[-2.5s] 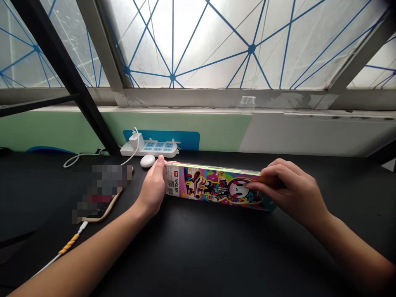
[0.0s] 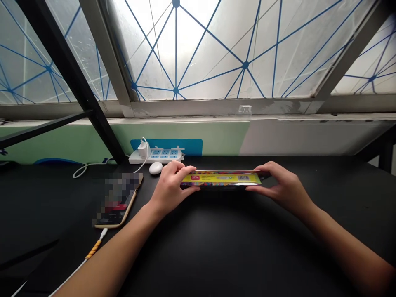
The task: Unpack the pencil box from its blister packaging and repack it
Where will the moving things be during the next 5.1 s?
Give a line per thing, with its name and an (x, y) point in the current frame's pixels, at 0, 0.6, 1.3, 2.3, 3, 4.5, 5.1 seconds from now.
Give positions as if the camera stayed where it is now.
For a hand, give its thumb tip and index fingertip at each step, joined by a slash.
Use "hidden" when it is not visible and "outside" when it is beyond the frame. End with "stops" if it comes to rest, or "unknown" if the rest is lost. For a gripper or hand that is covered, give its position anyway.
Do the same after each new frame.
colorful printed backing card: (223, 172) (220, 183) (220, 188) (237, 191) (240, 191) (268, 194) (268, 189)
clear plastic blister tray: (223, 181) (223, 192) hidden hidden (185, 195) (194, 191) (191, 188)
green cartoon pencil box: (223, 178) (223, 192) hidden hidden hidden (194, 191) (193, 187)
left hand: (196, 185)/(196, 169) (200, 199)/(202, 187) (200, 189)/(196, 186) (188, 177)/(188, 165) (188, 176)/(189, 167) (216, 207)/(215, 183) (202, 203)/(203, 178)
right hand: (248, 186)/(254, 173) (253, 195)/(244, 184) (235, 202)/(229, 180) (192, 223)/(185, 192) (201, 224)/(192, 193) (236, 202)/(217, 191) (243, 199)/(225, 191)

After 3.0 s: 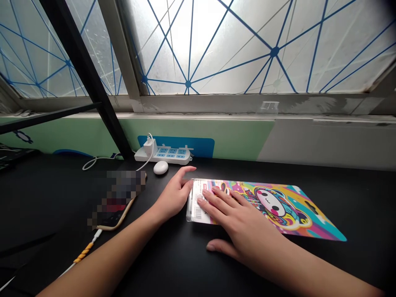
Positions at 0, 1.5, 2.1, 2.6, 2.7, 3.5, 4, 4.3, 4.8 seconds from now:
colorful printed backing card: (259, 206) (299, 216) (299, 208) (327, 202) (339, 201) (252, 272) (232, 231) (230, 230) (230, 228)
clear plastic blister tray: (189, 202) (204, 201) (201, 197) (207, 198) (209, 197) (228, 191) stops
green cartoon pencil box: hidden (200, 199) (200, 194) (203, 195) (205, 194) (222, 186) stops
left hand: (195, 181)/(197, 170) (226, 223)/(227, 192) (209, 215)/(212, 184) (208, 216)/(210, 183) unknown
right hand: (206, 242)/(197, 201) (253, 220)/(229, 203) (263, 218)/(239, 203) (295, 214)/(255, 202) (300, 211)/(260, 198) outside/(194, 262) (196, 261)/(186, 231) (200, 258)/(190, 231) (194, 247)/(188, 225)

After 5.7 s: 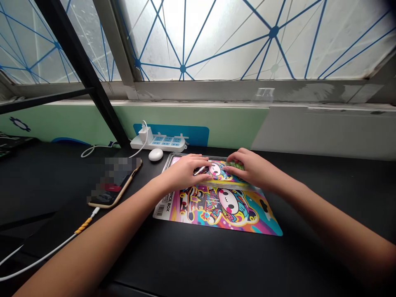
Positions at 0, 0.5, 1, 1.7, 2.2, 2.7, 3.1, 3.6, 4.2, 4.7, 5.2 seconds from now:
green cartoon pencil box: (212, 171) (213, 171) (211, 169) (213, 213) (219, 215) (230, 229) (228, 223) (225, 228) (220, 220) (220, 217) (219, 225)
left hand: (211, 178)/(213, 166) (208, 173)/(207, 160) (192, 172)/(191, 156) (178, 233)/(179, 201) (178, 229)/(170, 184) (184, 244)/(172, 185) (180, 228)/(179, 199) (181, 220)/(180, 212) (183, 239)/(166, 182) (185, 236)/(172, 185) (181, 238)/(177, 195)
right hand: (224, 167)/(227, 164) (226, 177)/(228, 166) (228, 176)/(233, 164) (261, 239)/(245, 233) (256, 249)/(252, 214) (279, 207)/(276, 193) (272, 252)/(269, 216) (268, 224)/(270, 229) (213, 205)/(214, 202) (219, 197)/(215, 195) outside

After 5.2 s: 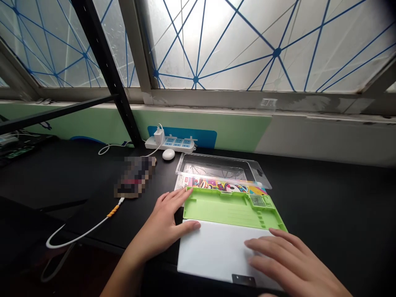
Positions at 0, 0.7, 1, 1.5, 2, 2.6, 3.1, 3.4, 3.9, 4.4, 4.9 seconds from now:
colorful printed backing card: (220, 186) (220, 186) (220, 186) (220, 186) (220, 186) (228, 189) (237, 204) (239, 214) (269, 205) (289, 196) (300, 195)
clear plastic blister tray: (222, 169) (222, 169) (222, 169) (222, 169) (222, 169) (230, 167) (222, 161) (221, 161) (217, 163) (210, 178) (212, 178)
green cartoon pencil box: (230, 213) (231, 210) (234, 205) (220, 162) (225, 167) (223, 167) (216, 163) (216, 163) (211, 165) (205, 181) (205, 181)
left hand: (199, 222)/(192, 189) (186, 204)/(184, 181) (199, 215)/(194, 178) (204, 158)/(192, 140) (200, 166)/(197, 153) (206, 175)/(210, 162) (209, 174)/(202, 159) (210, 172)/(206, 160) (210, 169)/(202, 160) (208, 170)/(202, 174) (210, 176)/(209, 168)
right hand: outside/(250, 266) (276, 233)/(272, 204) (283, 234)/(280, 203) (250, 174)/(248, 161) (251, 180)/(248, 168) (226, 227)/(215, 197) (229, 215)/(226, 208) (231, 200)/(236, 200) (257, 179)/(263, 188) (268, 173)/(272, 182) (263, 177)/(265, 180)

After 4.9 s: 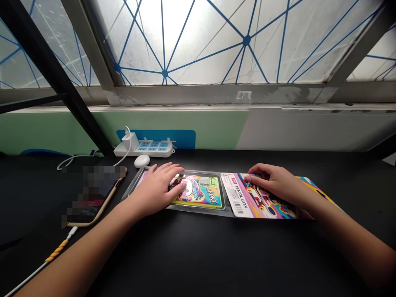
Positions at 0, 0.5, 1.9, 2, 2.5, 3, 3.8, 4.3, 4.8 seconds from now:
colorful printed backing card: (282, 196) (283, 197) (283, 208) (281, 208) (228, 203) (222, 203) (222, 205) stops
clear plastic blister tray: (181, 190) (181, 190) (181, 205) (176, 205) (117, 208) hidden hidden hidden hidden
green cartoon pencil box: (181, 189) (181, 189) (199, 201) (198, 201) (160, 200) hidden hidden hidden hidden
left hand: (185, 183)/(186, 173) (187, 184)/(186, 173) (156, 156)/(176, 163) (153, 155)/(174, 162) (146, 153)/(170, 161) (144, 152)/(165, 160) (167, 168)/(167, 155) (169, 178)/(167, 157) (171, 170)/(172, 166)
right hand: (244, 177)/(247, 179) (245, 175)/(250, 179) (255, 192)/(247, 172) (250, 191)/(244, 168) (194, 196)/(196, 165) (196, 190)/(197, 162) (251, 158)/(240, 168) (238, 172)/(238, 180) (234, 187)/(242, 191)

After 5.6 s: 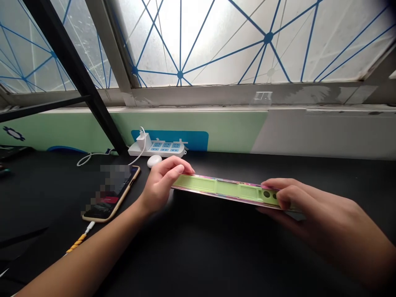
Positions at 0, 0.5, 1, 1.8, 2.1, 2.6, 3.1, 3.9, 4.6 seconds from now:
colorful printed backing card: (229, 197) (216, 217) (231, 217) (232, 187) (229, 188) (226, 190) (251, 192) stops
clear plastic blister tray: (228, 190) (219, 198) (227, 198) (232, 201) hidden hidden hidden hidden hidden
green cartoon pencil box: (228, 189) (219, 196) (227, 195) (232, 200) hidden hidden hidden hidden hidden
left hand: (183, 165)/(193, 173) (195, 210)/(205, 180) (192, 207)/(210, 182) (202, 189)/(201, 187) (204, 200)/(201, 202) (175, 172)/(168, 182) (196, 176)/(187, 188) (190, 173)/(183, 184) (192, 179)/(185, 187)
right hand: (269, 212)/(282, 215) (249, 221)/(248, 217) (252, 202)/(245, 177) (269, 203)/(267, 195) (254, 209)/(242, 193) (246, 223)/(231, 193) (223, 224)/(213, 193) (194, 209)/(189, 185) (206, 213)/(199, 187)

